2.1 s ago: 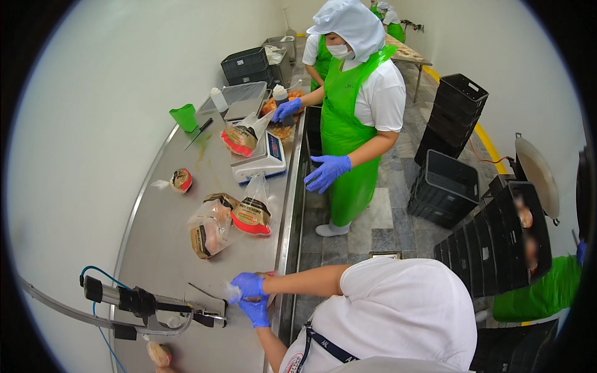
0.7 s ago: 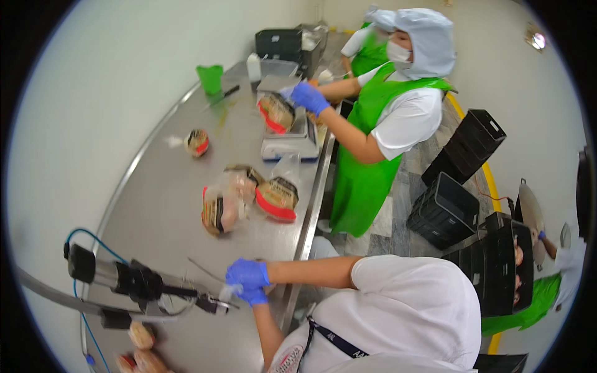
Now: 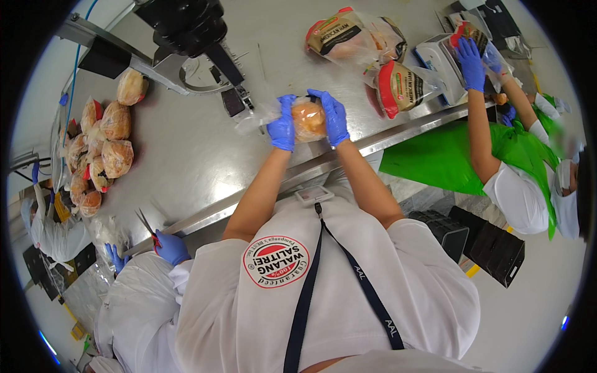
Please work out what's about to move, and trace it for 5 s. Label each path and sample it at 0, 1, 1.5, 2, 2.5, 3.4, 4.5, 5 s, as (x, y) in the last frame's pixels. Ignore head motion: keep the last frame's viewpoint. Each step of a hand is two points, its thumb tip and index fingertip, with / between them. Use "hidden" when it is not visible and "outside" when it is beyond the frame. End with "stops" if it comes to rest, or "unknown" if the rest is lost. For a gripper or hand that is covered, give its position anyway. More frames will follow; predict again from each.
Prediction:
bagged ham with red and gold label: (308, 119) (299, 137) (309, 125) (312, 101) (312, 101) (266, 151) (266, 92) (266, 95)
left hand: (289, 101)/(293, 100) (312, 119)/(309, 119) (292, 88)/(313, 92) (282, 69)/(283, 77) (266, 78)/(267, 89) (235, 116)/(234, 123) (234, 97)/(234, 96) (231, 96)/(232, 96)
right hand: (320, 97)/(310, 96) (310, 115)/(307, 104) (334, 115)/(330, 92) (327, 124)/(340, 69) (330, 118)/(331, 87) (296, 152)/(272, 118) (291, 72)/(271, 76) (292, 75)/(270, 79)

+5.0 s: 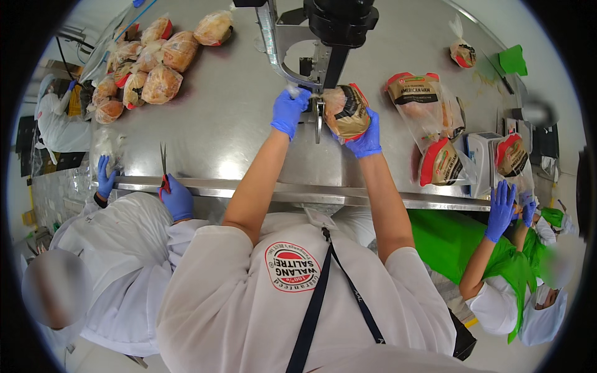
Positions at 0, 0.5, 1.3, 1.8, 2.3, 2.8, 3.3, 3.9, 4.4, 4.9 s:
bagged ham with red and gold label: (346, 113) (312, 126) (139, 162) stops
bagged ham with red and gold label: (414, 97) (414, 97) (406, 102) (364, 143) (361, 135) (360, 127) (355, 125) (357, 134) (367, 134) (374, 139)
left hand: (307, 93)/(307, 94) (257, 108)/(261, 107) (308, 146)/(306, 117) (380, 117)/(376, 102) (360, 162)/(356, 152) (344, 150)/(345, 151) (393, 135)/(391, 122) (392, 106)/(395, 109) (367, 95)/(372, 97) (386, 122)/(377, 113)
right hand: (367, 107)/(347, 99) (373, 124)/(353, 113) (420, 107)/(419, 106) (408, 130)/(404, 120) (386, 125)/(386, 122) (390, 143)/(390, 138) (376, 156)/(382, 143) (371, 180)/(375, 177) (374, 158)/(400, 128) (395, 133)/(397, 116)

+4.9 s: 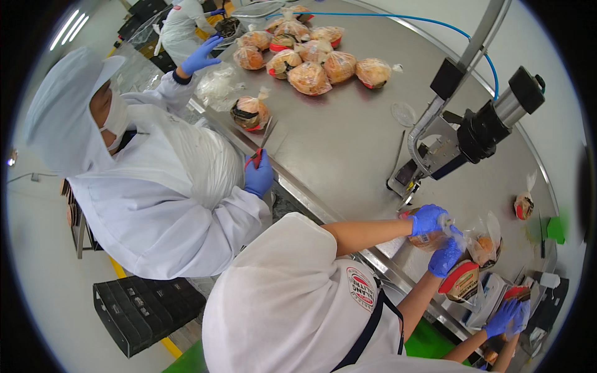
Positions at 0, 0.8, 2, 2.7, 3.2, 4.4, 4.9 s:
bagged ham with red and gold label: (427, 233) (420, 236) (421, 248) (416, 241) (416, 247) (450, 237) (440, 241)
left hand: (445, 224)/(441, 214) (433, 250)/(440, 235) (421, 238)/(423, 235) (420, 231)/(423, 229) (422, 230)/(423, 230) (451, 189)/(444, 195) (441, 193)/(433, 198)
right hand: (448, 235)/(455, 224) (427, 234)/(428, 226) (434, 247)/(443, 241) (435, 244)/(432, 237) (408, 249)/(433, 240) (459, 258)/(453, 244) (426, 252)/(453, 234)

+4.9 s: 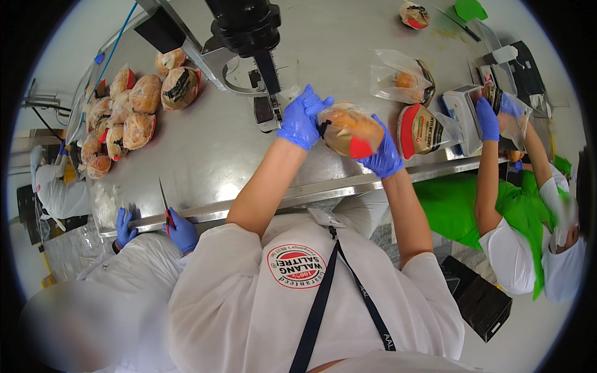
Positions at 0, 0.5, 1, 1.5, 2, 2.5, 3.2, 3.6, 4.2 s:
bagged ham with red and gold label: (352, 131) (327, 140) (315, 118) (312, 113) (308, 116) (302, 116) (253, 159) (162, 166) (138, 208)
bagged ham with red and gold label: (409, 81) (409, 81) (409, 81) (409, 81) (409, 81) (409, 81) (409, 81) (406, 79) (346, 142)
left hand: (307, 92)/(303, 105) (283, 114)/(285, 114) (266, 109)/(270, 106) (270, 103)/(268, 102) (271, 104)/(271, 104) (262, 107)/(263, 105) (208, 158)/(205, 144) (154, 164)/(149, 156) (351, 130)/(323, 98)
right hand: (349, 152)/(360, 110) (341, 136)/(332, 109) (329, 102)/(315, 98) (322, 102)/(307, 107) (323, 107)/(305, 105) (322, 101)/(303, 98) (324, 128)/(332, 105) (391, 100)/(390, 96) (377, 126)/(380, 120)

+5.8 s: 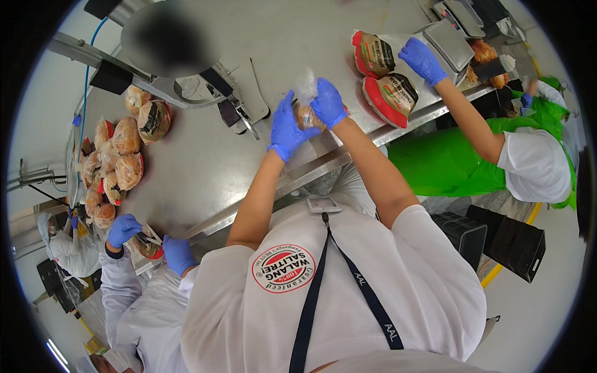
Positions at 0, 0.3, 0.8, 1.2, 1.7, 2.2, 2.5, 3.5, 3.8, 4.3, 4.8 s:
bagged ham with red and gold label: (309, 112) (313, 115) (316, 113) (315, 114) (314, 110) (320, 99) (325, 94) (310, 120) (301, 116) (278, 130) (272, 115)
left hand: (312, 112)/(301, 94) (312, 101)/(310, 96) (320, 97)/(318, 91) (323, 102)/(320, 92) (311, 100)/(308, 94) (281, 86)/(288, 90) (296, 50)/(299, 59) (255, 103)/(255, 104) (255, 112)/(259, 111) (243, 128)/(247, 128) (237, 114)/(244, 116)
right hand: (303, 101)/(302, 91) (305, 109)/(304, 92) (323, 90)/(321, 88) (325, 91)/(322, 90) (324, 90)/(323, 82) (330, 116)/(324, 98) (347, 99)/(340, 75) (329, 143)/(330, 72) (311, 144)/(320, 82) (297, 140)/(280, 85) (286, 91)/(275, 89)

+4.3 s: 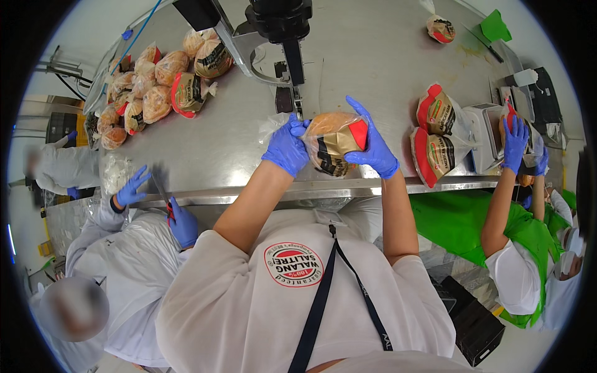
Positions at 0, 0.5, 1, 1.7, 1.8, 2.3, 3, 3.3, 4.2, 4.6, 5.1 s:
bagged ham with red and gold label: (335, 143) (332, 124) (324, 109) (328, 83) (332, 82) (356, 85) (259, 139) (208, 124) stops
bagged ham with red and gold label: (437, 111) (437, 111) (437, 111) (437, 111) (437, 111) (437, 111) (431, 112) (422, 108) (360, 135) (367, 141) (378, 142)
left hand: (295, 120)/(298, 122) (297, 106)/(302, 110) (290, 97)/(291, 101) (287, 94)/(289, 97) (289, 96)/(291, 98) (299, 96)/(299, 92) (180, 128)/(186, 122) (153, 146)/(156, 140) (366, 155)/(349, 115) (370, 114)/(357, 105) (383, 129)/(400, 113)
right hand: (346, 160)/(352, 101) (351, 108)/(340, 100) (337, 89)/(321, 96) (356, 84)/(331, 81) (359, 84)/(335, 80) (355, 88)/(328, 74) (465, 118)/(470, 124) (452, 101)/(453, 112) (397, 134)/(393, 140) (397, 141)/(399, 127) (421, 109)/(419, 88)

